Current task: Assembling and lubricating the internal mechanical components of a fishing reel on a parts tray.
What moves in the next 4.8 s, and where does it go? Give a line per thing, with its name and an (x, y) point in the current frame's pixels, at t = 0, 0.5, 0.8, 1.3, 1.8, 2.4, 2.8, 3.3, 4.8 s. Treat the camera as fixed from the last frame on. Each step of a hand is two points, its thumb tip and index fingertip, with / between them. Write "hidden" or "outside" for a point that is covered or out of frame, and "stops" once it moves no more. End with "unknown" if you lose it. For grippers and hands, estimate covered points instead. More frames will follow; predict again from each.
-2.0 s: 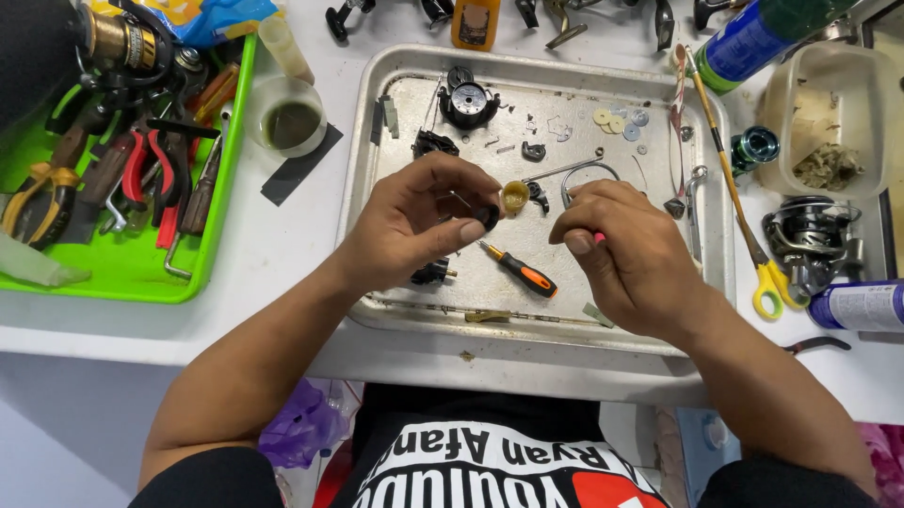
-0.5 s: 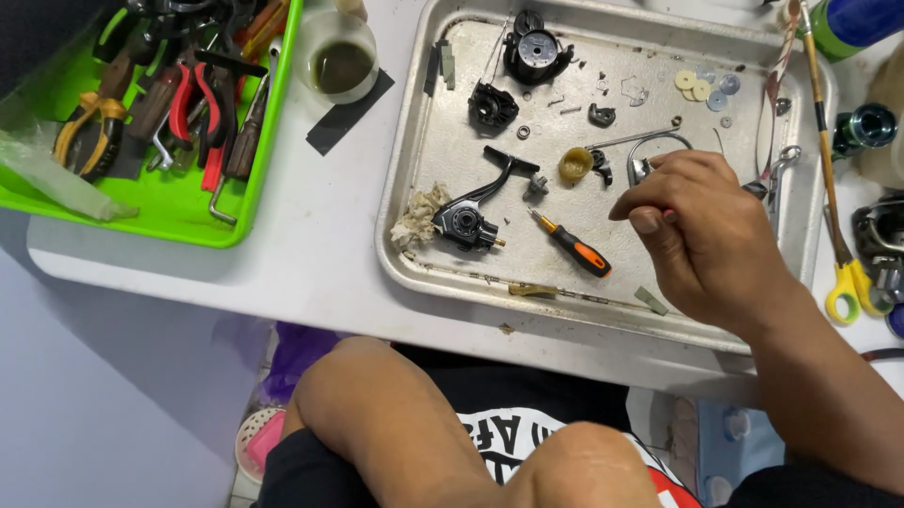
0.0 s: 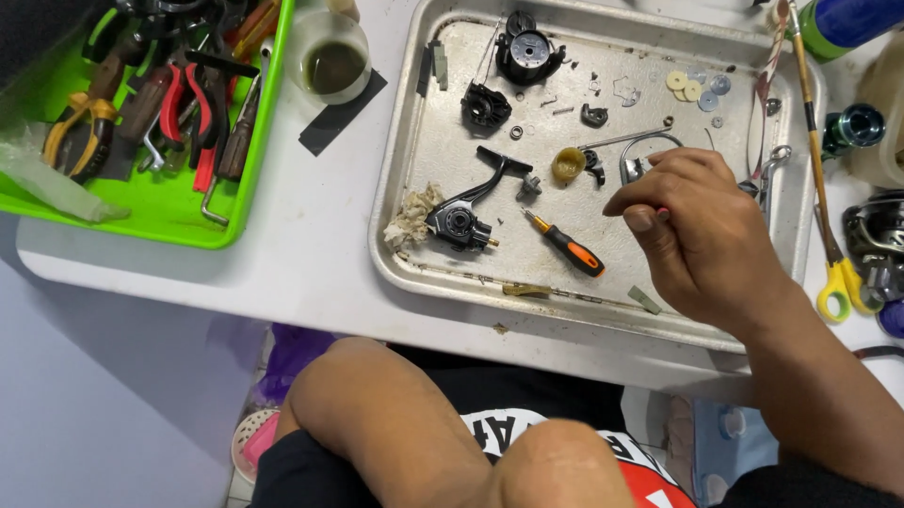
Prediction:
black plastic ring bushing: hidden hidden (491, 246) (510, 110) (502, 130) (502, 128) (601, 173) (590, 192) (582, 201)
pink-handled small brush: (662, 213) (859, 125) outside outside (863, 134) (793, 169) (740, 195) (699, 197) (676, 204)
small steel ball bearing: hidden (717, 179) (717, 179) (717, 179) (706, 173) (731, 159) (644, 184) (610, 193) (591, 204)
right hand: (632, 212)/(615, 212) (800, 127)/(753, 130) outside (867, 90)/(831, 106) (720, 188)/(710, 163) (725, 177)/(742, 149) (631, 190)/(660, 163) (603, 205)/(620, 178) (593, 213)/(608, 200)

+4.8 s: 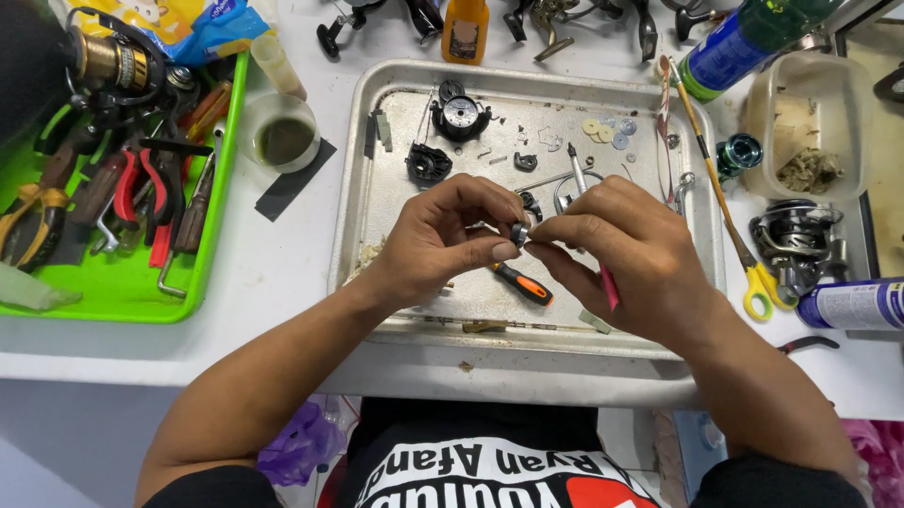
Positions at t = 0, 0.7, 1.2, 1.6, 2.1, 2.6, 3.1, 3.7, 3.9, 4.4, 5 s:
black plastic ring bushing: (517, 234) (518, 234) (517, 231) (515, 226) (507, 209) (498, 199) (511, 214) (523, 238) (527, 245) (535, 261) (535, 261)
pink-handled small brush: (593, 229) (592, 228) (587, 228) (589, 223) (607, 211) (590, 206) (643, 217) (653, 205) (670, 206) (659, 210) (610, 232)
small steel ball bearing: (523, 236) (523, 234) (521, 231) (524, 233) (542, 216) (531, 207) (581, 173) (600, 170) (613, 169) (582, 214) (551, 227)
left hand: (512, 252)/(508, 220) (511, 251)/(511, 220) (511, 249)/(512, 220) (509, 243)/(513, 207) (494, 221)/(503, 193) (488, 211)/(488, 177) (515, 226)/(520, 207) (542, 251)/(559, 242) (545, 251)/(567, 240) (577, 229)/(569, 207) (543, 239)/(550, 215)
right hand: (528, 243)/(537, 232) (523, 244)/(538, 222) (520, 236)/(536, 221) (524, 234)/(540, 221) (538, 217)/(558, 206) (529, 206)/(545, 199) (576, 177)/(586, 165) (591, 172)/(604, 163) (600, 177)/(615, 164) (584, 215)/(585, 206) (550, 231)/(549, 233)

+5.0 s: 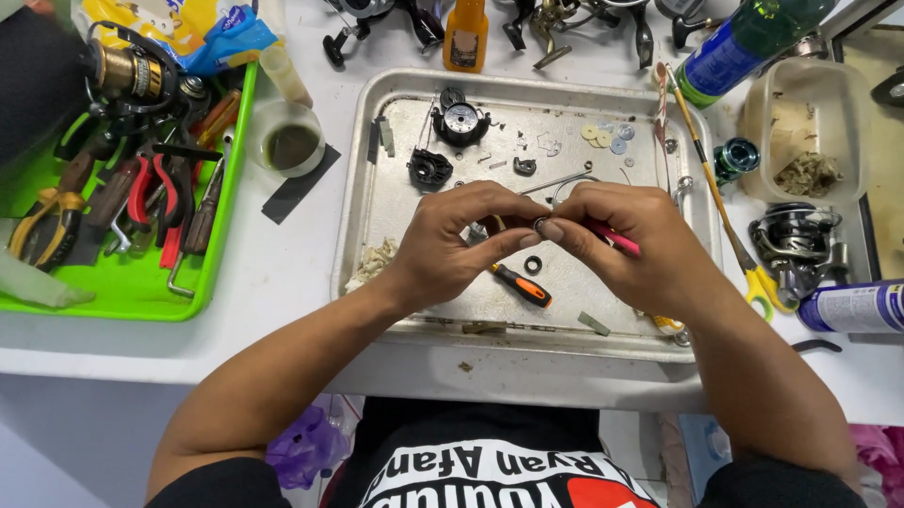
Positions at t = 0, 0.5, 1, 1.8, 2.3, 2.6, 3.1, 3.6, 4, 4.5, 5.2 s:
pink-handled small brush: (605, 233) (593, 190) (601, 129) (603, 138) (615, 129) (596, 147) (555, 187) (544, 196) (543, 197) (568, 175) (471, 132)
small steel ball bearing: (542, 226) (447, 149) (442, 105) (423, 121) (423, 123) (427, 127) (450, 147) (456, 156) (451, 152) (413, 189) (412, 215)
left hand: (538, 239)/(545, 216) (454, 168)/(446, 143) (448, 120)/(436, 102) (432, 130)/(415, 116) (436, 131)/(419, 115) (438, 134)/(424, 120) (456, 165)/(447, 146) (459, 170)/(451, 148) (454, 166)/(449, 142) (409, 193)/(412, 178) (404, 225)/(407, 202)
right hand: (546, 232)/(546, 235) (576, 195)/(547, 182) (578, 139)/(567, 128) (594, 131)/(589, 131) (602, 127)/(585, 122) (584, 138)/(571, 136) (538, 183)/(541, 184) (526, 195)/(524, 192) (525, 196)/(525, 193) (549, 177)/(528, 176) (475, 187)/(474, 179)

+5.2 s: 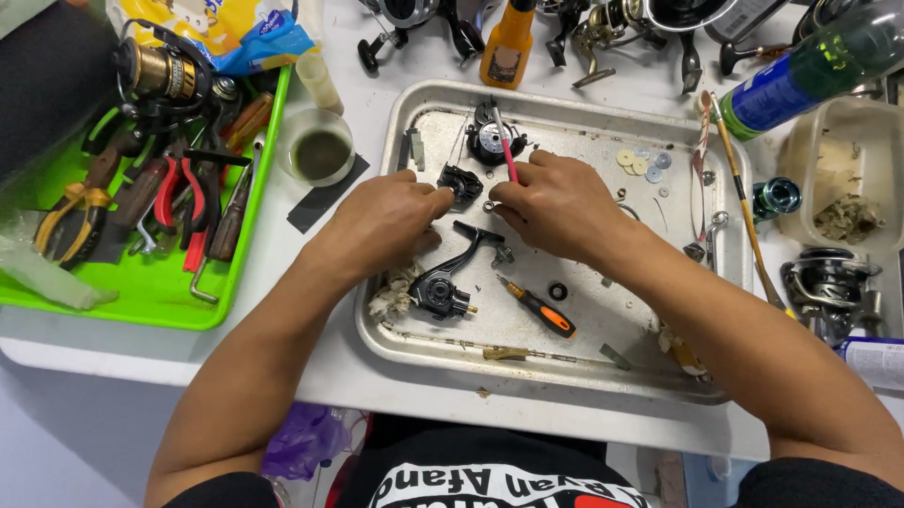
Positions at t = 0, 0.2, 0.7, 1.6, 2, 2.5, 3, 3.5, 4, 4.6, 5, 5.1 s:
pink-handled small brush: (507, 152) (496, 153) (491, 154) (611, 147) (674, 172) (647, 156) (614, 188) (638, 182) (628, 208) (587, 217) (569, 230) (566, 233)
small steel ball bearing: (489, 206) (488, 206) (489, 207) (551, 203) (586, 227) (572, 213) (553, 230) (526, 235) (497, 224) (521, 240) stops
black reel side cover: (460, 186) (460, 186) (460, 187) (493, 192) (522, 231) (498, 191) stops
left hand: (430, 240)/(435, 218) (431, 231)/(433, 208) (442, 206)/(442, 177) (473, 220)/(479, 155) (505, 261)/(502, 179) (492, 219)/(494, 173) (525, 226)/(537, 210) (522, 244)/(543, 234) (494, 234)/(511, 219) (518, 253)/(529, 232) stops
right hand: (505, 207)/(506, 200) (498, 210)/(499, 200) (494, 215)/(499, 198) (550, 208)/(556, 193) (583, 230)/(595, 215) (566, 221)/(579, 202) (546, 233)/(566, 221) (553, 265)/(561, 225) (631, 195)/(591, 201) (581, 264)/(539, 247) (571, 267)/(525, 245) (566, 268)/(521, 241)

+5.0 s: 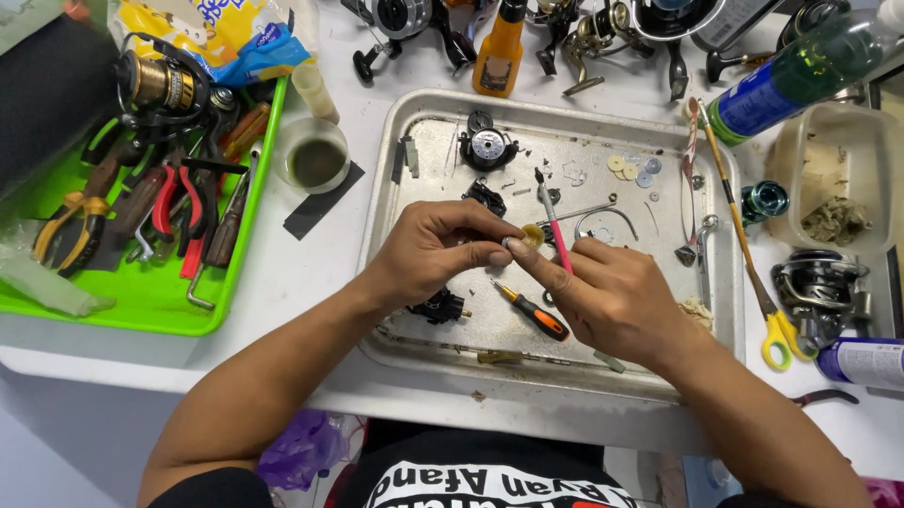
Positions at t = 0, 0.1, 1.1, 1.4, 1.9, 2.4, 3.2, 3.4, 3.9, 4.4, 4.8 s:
pink-handled small brush: (557, 234) (554, 238) (579, 236) (589, 189) (552, 163) (613, 243) (603, 240) (602, 242) (592, 240) (637, 229) (576, 244)
small steel ball bearing: (507, 243) (508, 242) (511, 243) (530, 231) (505, 213) (501, 214) (503, 243) (504, 243) (502, 243) (506, 243) (532, 269)
left hand: (512, 259)/(519, 235) (511, 258)/(517, 231) (511, 254)/(521, 231) (523, 234)/(534, 222) (507, 220)/(513, 208) (501, 227)/(501, 211) (503, 247)/(505, 238) (502, 248)/(504, 238) (502, 251)/(500, 237) (509, 251)/(504, 239) (530, 278)/(529, 258)
right hand: (559, 271)/(513, 249) (555, 272)/(510, 246) (561, 275)/(527, 245) (533, 241)/(528, 209) (510, 218)/(507, 206) (645, 255)/(589, 198) (597, 246)/(587, 235) (596, 249)/(586, 238) (591, 246)/(582, 240) (628, 245)/(600, 233) (539, 276)/(542, 262)

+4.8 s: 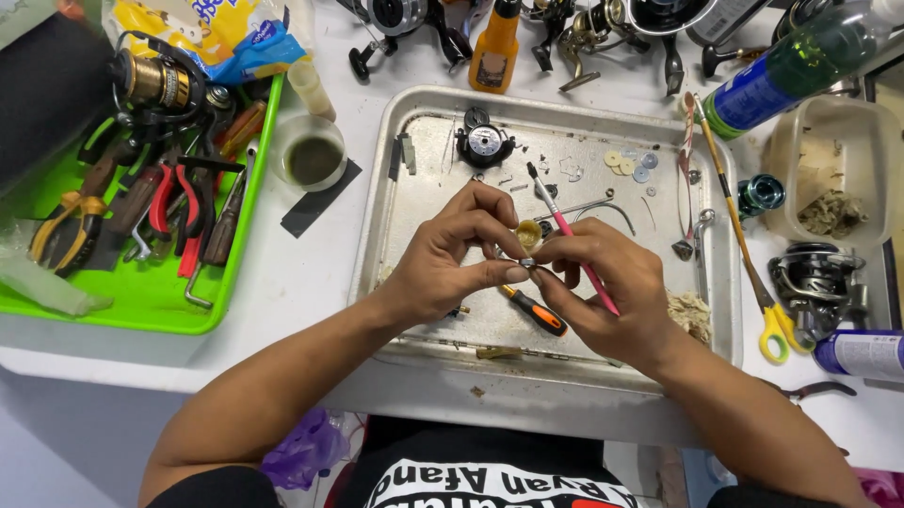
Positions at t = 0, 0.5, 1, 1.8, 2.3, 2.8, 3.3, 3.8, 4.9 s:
pink-handled small brush: (571, 237) (571, 248) (616, 268) (606, 271) (642, 250) (580, 244) (605, 270) (595, 288) (581, 307)
small steel ball bearing: (527, 262) (527, 272) (508, 251) (511, 250) (513, 248) (531, 260) (504, 236) (503, 235) (507, 258)
left hand: (525, 272)/(524, 252) (524, 278)/(520, 262) (510, 256)/(505, 243) (509, 258)/(505, 244) (510, 259)/(510, 246) (525, 269)/(528, 247) (504, 249)/(507, 236) (497, 241)/(505, 234) (504, 262)/(503, 262)
right hand: (535, 270)/(536, 256) (533, 271)/(540, 264) (620, 278)/(573, 244) (608, 264)/(567, 261) (658, 287)/(601, 252) (538, 270)/(543, 262) (597, 276)/(553, 245) (590, 289)/(556, 272) (566, 305)/(548, 297)

